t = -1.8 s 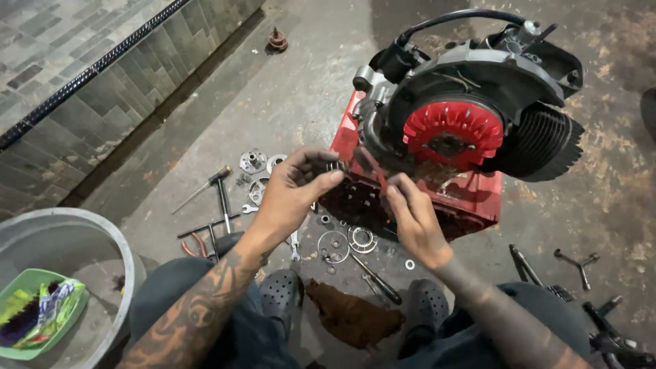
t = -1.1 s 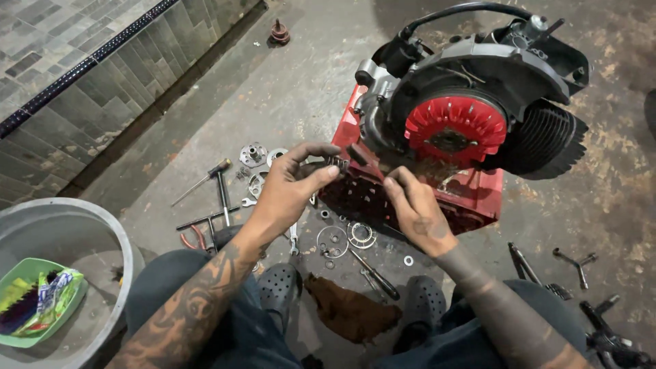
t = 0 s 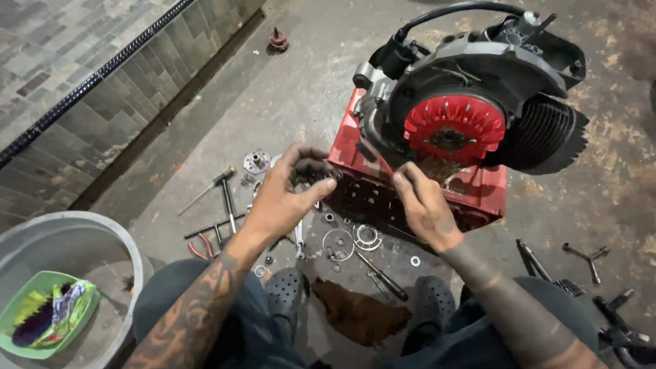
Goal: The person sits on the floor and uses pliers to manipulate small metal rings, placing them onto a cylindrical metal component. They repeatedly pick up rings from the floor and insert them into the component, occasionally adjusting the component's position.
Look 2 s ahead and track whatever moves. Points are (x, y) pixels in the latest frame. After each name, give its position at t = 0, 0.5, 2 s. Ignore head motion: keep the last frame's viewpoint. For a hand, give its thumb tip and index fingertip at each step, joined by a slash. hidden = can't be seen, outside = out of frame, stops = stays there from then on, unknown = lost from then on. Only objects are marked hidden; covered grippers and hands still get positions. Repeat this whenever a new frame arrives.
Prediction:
small red-handled brush: (381, 161) (364, 181) (387, 191)
small metal coil spring: (332, 173) (332, 172) (264, 127)
left hand: (334, 189)/(323, 156) (338, 183)/(332, 152) (251, 123)/(264, 124)
right hand: (396, 180)/(391, 186) (382, 194)/(377, 196) (404, 209)/(401, 220)

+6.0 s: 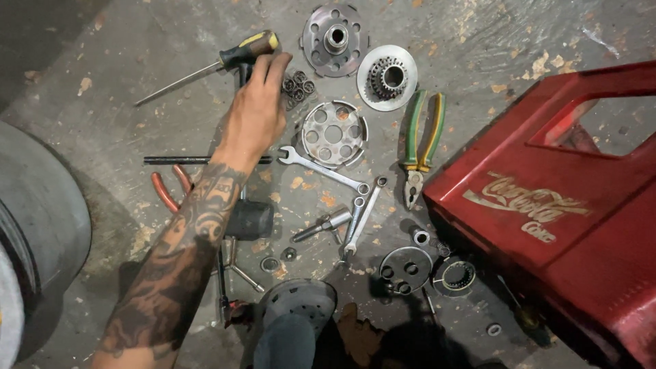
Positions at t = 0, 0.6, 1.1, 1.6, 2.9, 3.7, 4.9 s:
left hand: (274, 99)/(288, 56) (282, 106)/(295, 52) (397, 238)/(421, 219) (411, 271)/(439, 262) (436, 273)/(453, 244) unknown

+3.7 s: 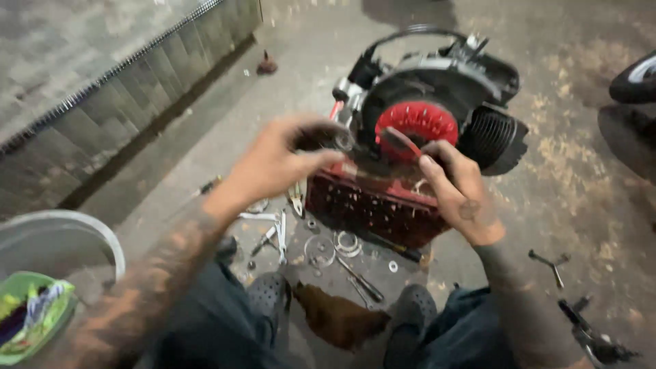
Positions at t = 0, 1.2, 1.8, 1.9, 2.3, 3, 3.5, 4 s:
small red-handled brush: (408, 145) (387, 154) (371, 172) (371, 161) (371, 172) (383, 158) (377, 167) (374, 165)
small metal coil spring: (342, 142) (352, 170) (340, 175) (343, 174) (337, 176) (340, 171) stops
left hand: (339, 160)/(343, 135) (349, 186)/(343, 163) (339, 189)/(335, 162) (339, 189)/(334, 164) (339, 189)/(328, 167) (332, 173)/(339, 158) (329, 172)/(344, 157) (330, 173)/(337, 165)
right hand: (427, 161)/(419, 160) (394, 169)/(394, 170) (389, 171)/(385, 172) (387, 172)/(383, 173) (387, 173)/(383, 174) (392, 174)/(389, 170) (389, 177)/(390, 168) (386, 176)/(385, 170)

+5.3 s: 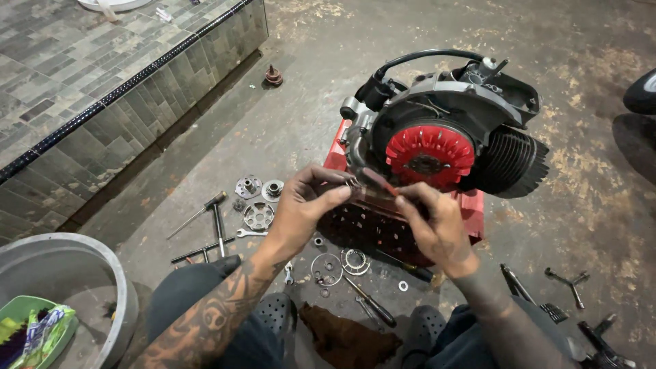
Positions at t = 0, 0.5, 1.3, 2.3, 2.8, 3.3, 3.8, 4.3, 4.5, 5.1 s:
small red-handled brush: (385, 184) (402, 171) (384, 177) (390, 193) (380, 190) (363, 194) (350, 200) (369, 192) (358, 197) (372, 193)
small metal coil spring: (354, 184) (346, 184) (340, 179) (360, 206) (349, 192) (344, 198) (325, 187) (339, 182) (329, 180) (336, 181)
left hand: (346, 193)/(339, 182) (335, 181)/(338, 167) (334, 185)/(330, 171) (356, 221)/(365, 199) (348, 204)/(340, 190) (342, 198)/(335, 191) (316, 175)/(314, 176) (324, 180)/(321, 181) (316, 177)/(315, 178) (321, 178)/(318, 180)
right hand: (398, 203)/(394, 197) (412, 191)/(406, 187) (400, 193)/(395, 187) (366, 216)/(366, 202) (386, 205)/(372, 197) (373, 212)/(366, 214) (361, 216)/(358, 218) (377, 209)/(370, 209) (368, 214)/(365, 213) (382, 203)/(375, 203)

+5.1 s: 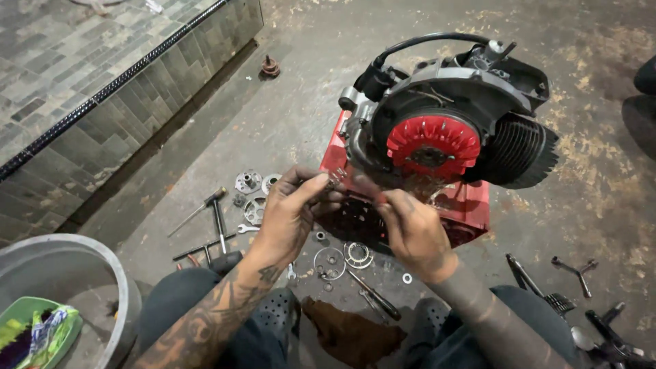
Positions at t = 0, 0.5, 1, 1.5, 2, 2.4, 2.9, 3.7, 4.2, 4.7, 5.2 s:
small red-handled brush: (374, 192) (366, 188) (391, 171) (402, 235) (382, 247) (350, 218) (370, 250) (307, 260) (306, 255) (304, 252) (324, 256)
small metal coil spring: (336, 179) (334, 184) (275, 141) (152, 223) (317, 249) (302, 230) (193, 166) (237, 194) (244, 198) (244, 197) (254, 191)
left hand: (321, 177)/(319, 179) (318, 178)/(318, 180) (271, 146)/(264, 136) (131, 207)/(156, 215) (328, 274)/(317, 250) (312, 258)/(307, 235) (201, 170)/(197, 162) (232, 196)/(236, 189) (238, 199)/(243, 193) (237, 199)/(244, 192) (235, 196)/(241, 183)
right hand: (384, 202)/(377, 202) (379, 202)/(375, 199) (398, 193)/(394, 194) (416, 253)/(413, 246) (400, 268)/(393, 258) (364, 232)/(356, 227) (375, 261)/(371, 263) (311, 265)/(307, 269) (309, 261)/(305, 266) (306, 259)/(301, 264) (325, 259)/(325, 260)

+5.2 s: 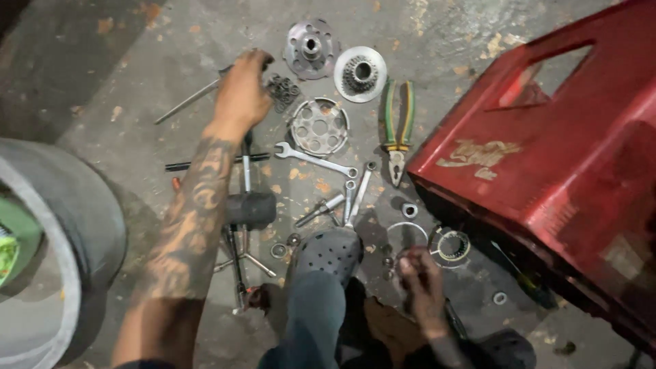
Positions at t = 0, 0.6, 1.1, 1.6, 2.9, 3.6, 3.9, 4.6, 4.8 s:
small red-handled brush: (402, 254) (479, 268) (469, 247) (472, 241) (475, 313) hidden hidden hidden hidden
left hand: (255, 90)/(269, 61) (321, 178)/(346, 160) (343, 193)/(361, 183) (365, 214)/(379, 201) outside/(430, 340) unknown
right hand: (405, 264)/(401, 257) (494, 266)/(481, 275) (473, 245)/(475, 245) (457, 246)/(476, 248) (466, 338)/(449, 322) unknown

